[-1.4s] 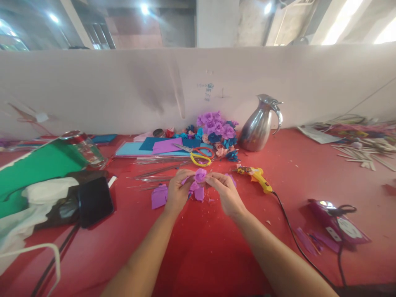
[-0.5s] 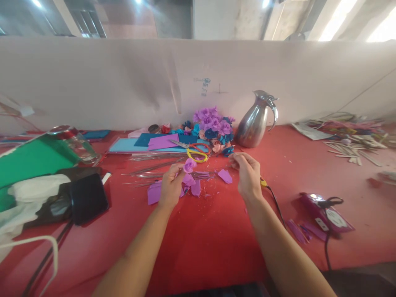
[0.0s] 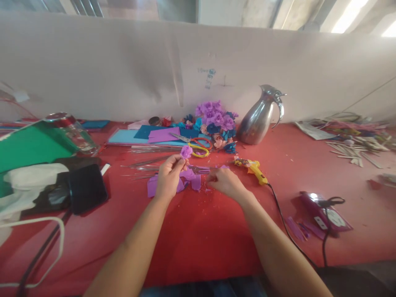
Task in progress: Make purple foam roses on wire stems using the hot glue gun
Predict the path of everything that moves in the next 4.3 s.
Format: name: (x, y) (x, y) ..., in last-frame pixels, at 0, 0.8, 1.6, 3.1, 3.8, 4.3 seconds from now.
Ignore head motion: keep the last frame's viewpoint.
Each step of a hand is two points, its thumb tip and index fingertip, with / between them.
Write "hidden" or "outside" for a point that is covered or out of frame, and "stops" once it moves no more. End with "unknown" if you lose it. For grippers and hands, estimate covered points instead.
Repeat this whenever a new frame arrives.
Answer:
purple foam rose on wire stem: (186, 153) (180, 157) (187, 163) (180, 170) (181, 169) (199, 185)
purple foam petal: (223, 168) (218, 172) (212, 175) (206, 164) (205, 180) (206, 210)
left hand: (185, 159)/(186, 163) (189, 162)/(191, 163) (195, 164)/(196, 171) (202, 171)/(199, 174) (204, 177)/(200, 179) (206, 195)/(207, 196)
right hand: (212, 183)/(208, 184) (228, 176)/(225, 176) (218, 180)/(214, 184) (202, 166)/(204, 167) (245, 164)/(248, 168) (249, 172)/(253, 176)

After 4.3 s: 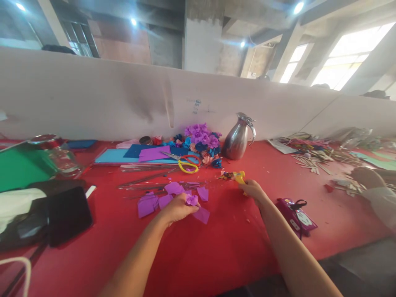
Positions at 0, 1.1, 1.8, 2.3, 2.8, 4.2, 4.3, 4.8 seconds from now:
purple foam rose on wire stem: (192, 200) (194, 198) (197, 201) (195, 201) (191, 198) (178, 180) (177, 175) (183, 173)
yellow hot glue gun: (239, 177) (231, 212) (226, 215) (228, 210) (238, 188) (243, 182) stops
purple foam petal: (201, 214) (200, 216) (201, 214) (201, 216) (203, 213) (201, 191) (200, 185) (200, 177)
left hand: (199, 209)/(200, 210) (199, 210)/(197, 208) (199, 214)/(197, 211) (201, 213)/(197, 212) (198, 209)/(199, 208) (191, 187)/(184, 185) (186, 180)/(182, 182) (186, 178)/(186, 180)
right hand: (235, 185)/(239, 188) (236, 220)/(238, 227) (231, 224)/(236, 230) (232, 218)/(237, 224) (236, 188)/(240, 199) (200, 187)/(198, 192) (200, 181)/(200, 187) (204, 173)/(201, 175)

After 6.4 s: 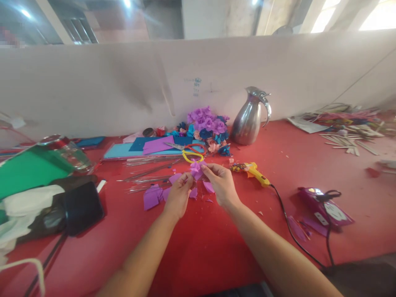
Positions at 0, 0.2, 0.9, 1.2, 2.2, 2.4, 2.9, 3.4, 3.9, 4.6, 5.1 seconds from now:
left hand: (195, 174)/(192, 184) (195, 175)/(192, 185) (192, 175)/(192, 177) (193, 175)/(193, 176) (192, 176)/(192, 177) (191, 176)/(192, 176) (191, 176)/(192, 177) (195, 177)/(196, 176) (192, 178)/(192, 175) (188, 182)/(196, 175) (188, 178)/(186, 177)
right hand: (201, 165)/(200, 170) (201, 166)/(199, 171) (199, 167)/(198, 172) (199, 168)/(198, 171) (192, 178)/(191, 175) (197, 173)/(196, 170) (191, 177)/(191, 174) (194, 175)/(194, 172) (194, 174)/(195, 173) (193, 176)/(194, 173) (190, 181)/(191, 178)

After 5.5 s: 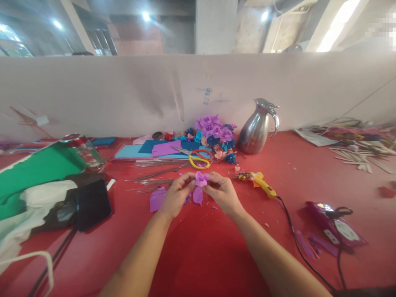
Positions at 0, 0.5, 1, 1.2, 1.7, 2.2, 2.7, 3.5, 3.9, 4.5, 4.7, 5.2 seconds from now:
purple foam rose on wire stem: (201, 179) (197, 180) (198, 182) (200, 184) (201, 187) (201, 187) (200, 185) (196, 185) (196, 186) (197, 178) (195, 176) (193, 176)
left hand: (199, 181)/(201, 179) (198, 183)/(198, 182) (200, 184)/(199, 185) (200, 185)/(200, 187) (201, 188)/(201, 190) (200, 188)/(199, 190) (198, 188)/(199, 184) (198, 184)/(199, 183) (198, 186)/(197, 183) (198, 184)/(196, 181) (198, 182)/(196, 178) (197, 182)/(196, 182)
right hand: (200, 185)/(199, 184) (204, 179)/(202, 182) (206, 180)/(204, 183) (206, 179)/(205, 185) (207, 181)/(207, 185) (208, 180)/(207, 185) (206, 185)/(208, 188) (203, 185)/(205, 189) (208, 181)/(206, 183) (215, 175)/(214, 176) (215, 173)/(213, 181) (198, 184)/(199, 191)

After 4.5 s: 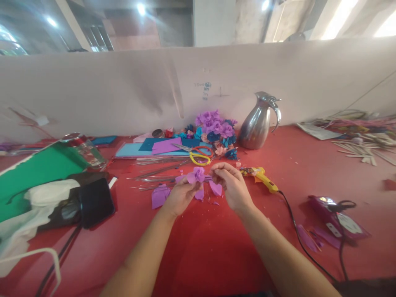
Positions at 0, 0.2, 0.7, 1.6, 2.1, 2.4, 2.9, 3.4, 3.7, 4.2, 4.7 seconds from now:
purple foam rose on wire stem: (197, 175) (195, 173) (193, 173) (185, 169) (180, 165) (180, 163) (180, 161) (182, 166) (176, 167) (167, 167) (179, 171)
purple foam petal: hidden hidden hidden hidden hidden hidden (269, 196) (273, 199) (250, 192) (192, 193) (196, 191)
left hand: (199, 180)/(197, 177) (198, 179)/(196, 174) (197, 178)/(197, 178) (199, 177)/(196, 180) (188, 168)/(186, 178) unknown
right hand: (216, 171)/(214, 172) (215, 169)/(213, 177) (199, 180)/(200, 187) (196, 180)/(200, 186) (207, 173)/(206, 179) (206, 171)/(205, 185) (209, 177)/(203, 181) (278, 208)/(276, 204) (256, 197)/(251, 198) (198, 193)/(196, 195) (214, 187)/(206, 183)

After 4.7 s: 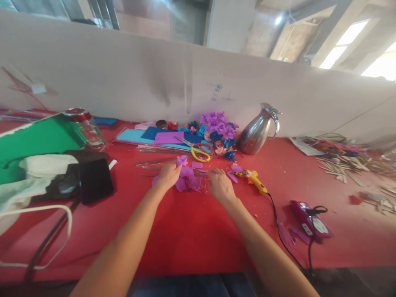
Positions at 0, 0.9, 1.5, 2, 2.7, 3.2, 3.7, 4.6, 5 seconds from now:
purple foam rose on wire stem: (182, 162) (191, 190) (190, 191) (190, 188) (186, 185) (167, 166) (186, 162) (193, 169) (196, 172)
yellow hot glue gun: (254, 179) (254, 179) (254, 179) (254, 179) (254, 179) (254, 179) (254, 179) (244, 172) (247, 170)
left hand: (183, 165)/(186, 169) (187, 190)/(195, 185) (186, 188)/(194, 189) (182, 188)/(192, 182) (181, 183)/(187, 181) (169, 168)/(173, 173) (199, 164)/(200, 169) unknown
right hand: (211, 182)/(205, 177) (207, 173)/(203, 173) (201, 171)/(200, 171) (202, 166)/(200, 166) (200, 175)/(198, 176) (233, 186)/(233, 184) (245, 185)/(244, 186) (245, 169)/(241, 169) (244, 169)/(241, 169)

